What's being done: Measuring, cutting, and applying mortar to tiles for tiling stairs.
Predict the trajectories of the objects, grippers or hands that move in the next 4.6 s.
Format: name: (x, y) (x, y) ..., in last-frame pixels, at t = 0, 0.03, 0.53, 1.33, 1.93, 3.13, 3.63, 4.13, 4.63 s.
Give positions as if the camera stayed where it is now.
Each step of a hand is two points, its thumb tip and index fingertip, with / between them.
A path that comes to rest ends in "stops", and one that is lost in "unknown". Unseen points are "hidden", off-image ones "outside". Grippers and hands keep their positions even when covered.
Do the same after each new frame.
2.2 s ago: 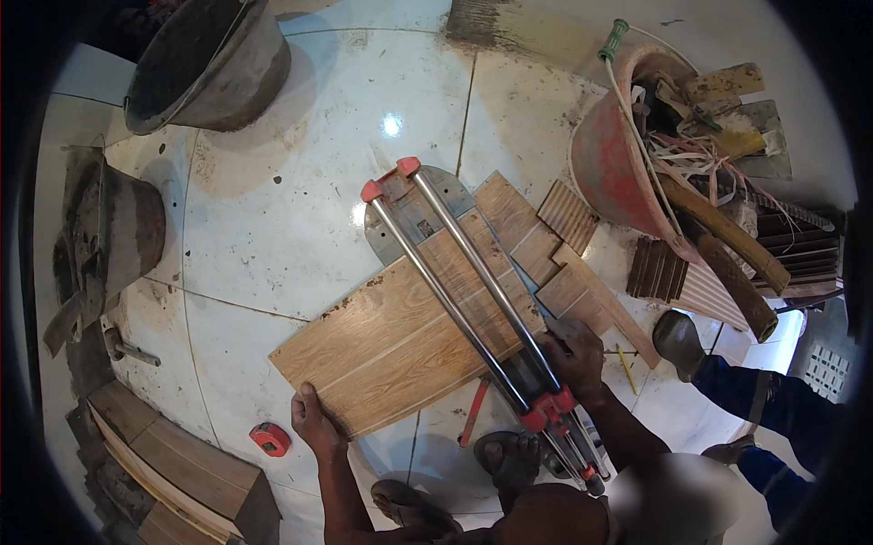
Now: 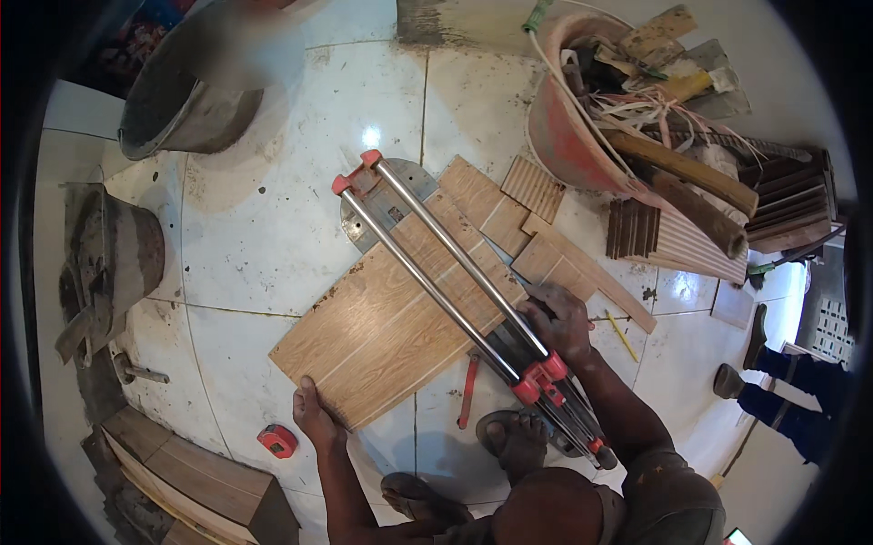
left hand: (303, 381)/(314, 381) (303, 380)/(314, 380) (308, 373)/(311, 373) (316, 379)/(306, 371) (317, 378)/(309, 374) (321, 382)/(309, 374) (326, 386)/(315, 380) stops

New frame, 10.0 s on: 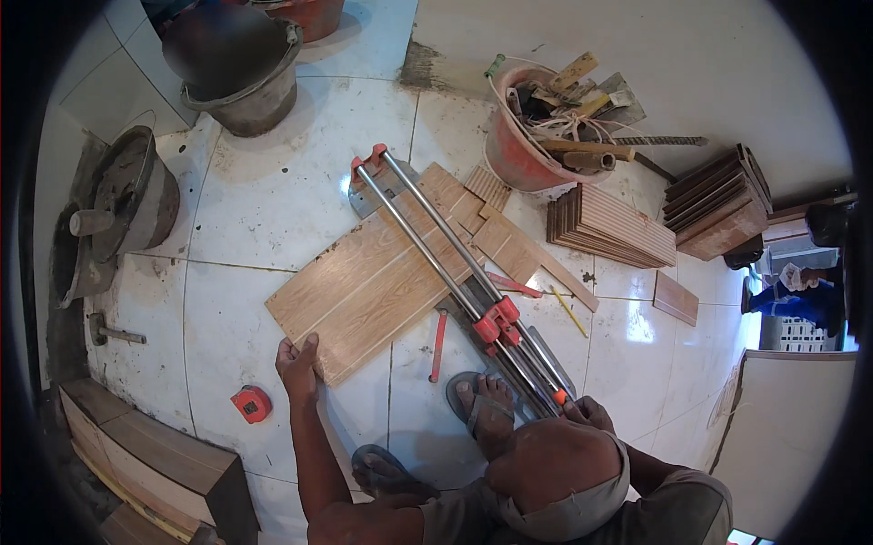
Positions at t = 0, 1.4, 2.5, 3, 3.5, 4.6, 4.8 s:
right hand: (570, 405)/(571, 413) (534, 367)/(533, 348) (476, 280)/(477, 264) (453, 260)/(456, 243) (444, 260)/(464, 251) (511, 331)/(529, 325) (545, 392)/(554, 385)

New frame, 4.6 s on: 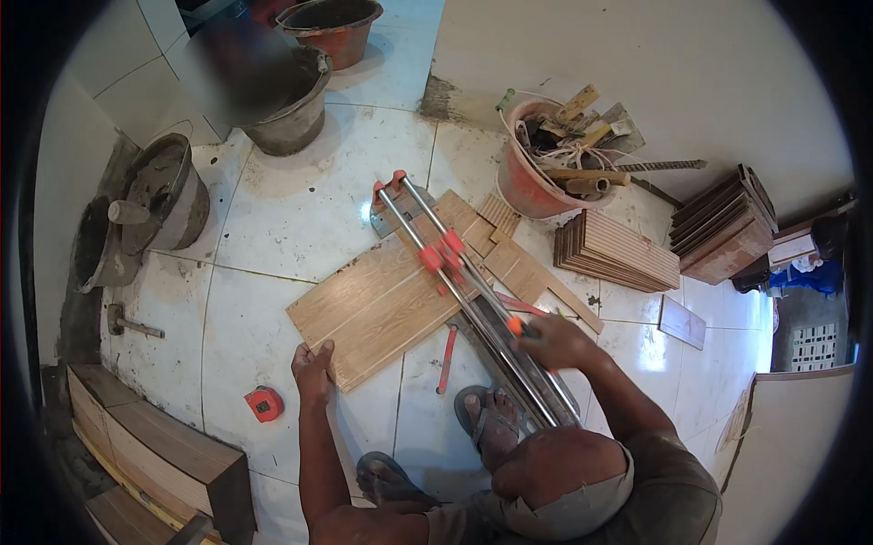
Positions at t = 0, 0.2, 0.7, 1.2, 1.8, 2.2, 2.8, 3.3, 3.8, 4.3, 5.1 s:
large wood-look tile: (375, 300) (374, 299) (381, 297) (379, 298) (371, 307) (372, 307) (367, 316) (375, 313) (374, 320) (350, 364) (349, 367)
wood-look tile end strip: hidden hidden hidden hidden (453, 235) (454, 236) (443, 172) (457, 169) stops
short wood-look tile offcut: (516, 270) (516, 270) (516, 270) (516, 270) (516, 270) (516, 270) (516, 270) (516, 270) (516, 270) (514, 264) (549, 297)
left hand: (328, 342)/(321, 338) (328, 344)/(320, 340) (325, 347)/(316, 342) (322, 349)/(314, 343) (324, 348)/(316, 342) (319, 346)/(316, 343) (316, 353)/(314, 354) (317, 348)/(318, 346) (325, 361)/(325, 351) (306, 419)/(308, 402) (312, 424)/(315, 409)
right hand: (516, 346)/(534, 342) (547, 408)/(557, 402) (485, 265)/(495, 266) (454, 251)/(462, 246) (453, 249)/(456, 235) (457, 240)/(458, 240) (449, 153)/(446, 157) (458, 168)/(460, 166) (537, 305)/(545, 288) (503, 277)/(511, 250) (541, 295)/(541, 271)

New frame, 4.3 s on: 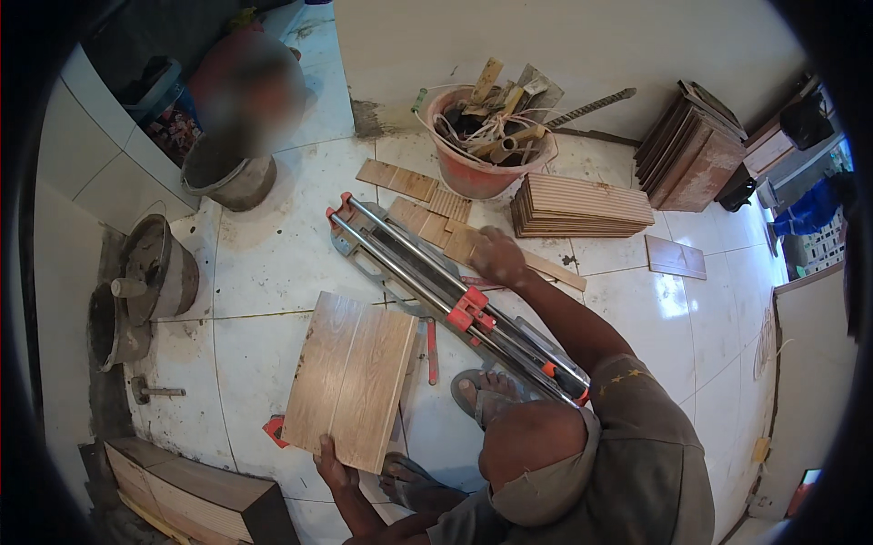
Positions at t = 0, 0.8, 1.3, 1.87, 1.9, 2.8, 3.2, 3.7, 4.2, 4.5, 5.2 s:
large wood-look tile: (351, 379) (350, 382) (354, 380) (356, 386) (356, 384) (356, 388) (326, 374) (226, 325) (158, 395) (114, 423) (113, 435)
short wood-look tile offcut: (471, 247) (506, 266) (506, 266) (485, 258) (486, 256) (491, 276) (491, 276) (491, 276) hidden hidden hidden
long narrow tile strip: (539, 264) (532, 260) (560, 269) (564, 273) (564, 273) (564, 273) (564, 273) (564, 273) hidden hidden hidden
left hand: (320, 436)/(322, 423) (326, 440)/(329, 427) (327, 437)/(332, 425) (330, 442)/(336, 429) (331, 441)/(337, 428) (330, 451)/(333, 439) (326, 447)/(322, 432) (266, 412)/(284, 379) (180, 417)/(185, 391) (130, 446)/(139, 441) (122, 460)/(141, 470)
right hand: (472, 263)/(471, 235) (515, 270)/(509, 247) (554, 282)/(560, 264) (486, 276)/(490, 245) (484, 268)/(487, 239) (440, 224)/(439, 207) (399, 349)/(384, 346) (197, 364)/(225, 342) (109, 414)/(119, 382) (72, 394)/(80, 378) (90, 399)/(94, 394)

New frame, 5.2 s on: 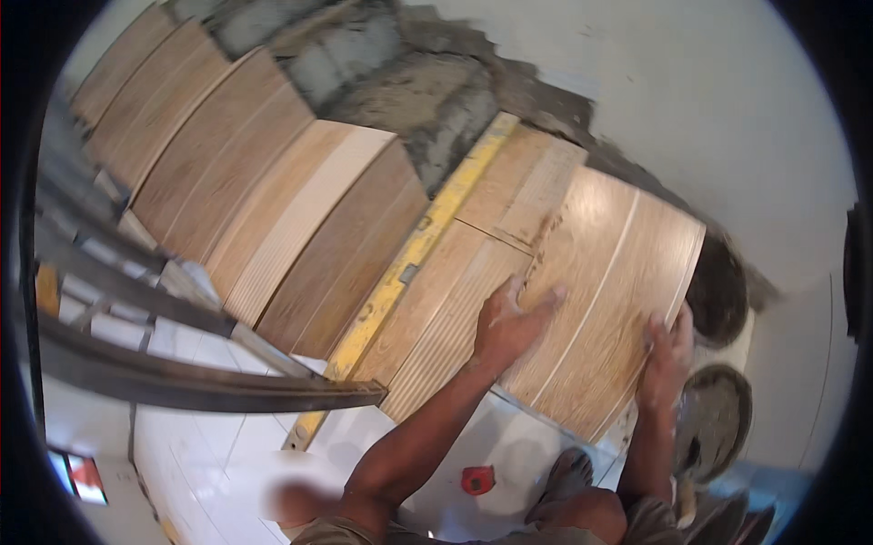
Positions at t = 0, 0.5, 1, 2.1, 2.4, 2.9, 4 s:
large wood-look tile: (600, 300) (571, 324) (577, 346) (696, 232) (700, 254) (735, 271) (749, 270)
left hand: (562, 294)/(536, 286) (482, 291)/(460, 284) (431, 287)/(406, 279) (429, 289)/(402, 274) (451, 300)/(400, 279) (117, 409)/(104, 380) (63, 296)/(75, 299)
right hand: (664, 311)/(664, 293) (623, 316)/(599, 307) (631, 335)/(604, 327) (725, 218)/(682, 220) (716, 236)/(683, 257) (741, 256)/(716, 262) (770, 256)/(740, 265)

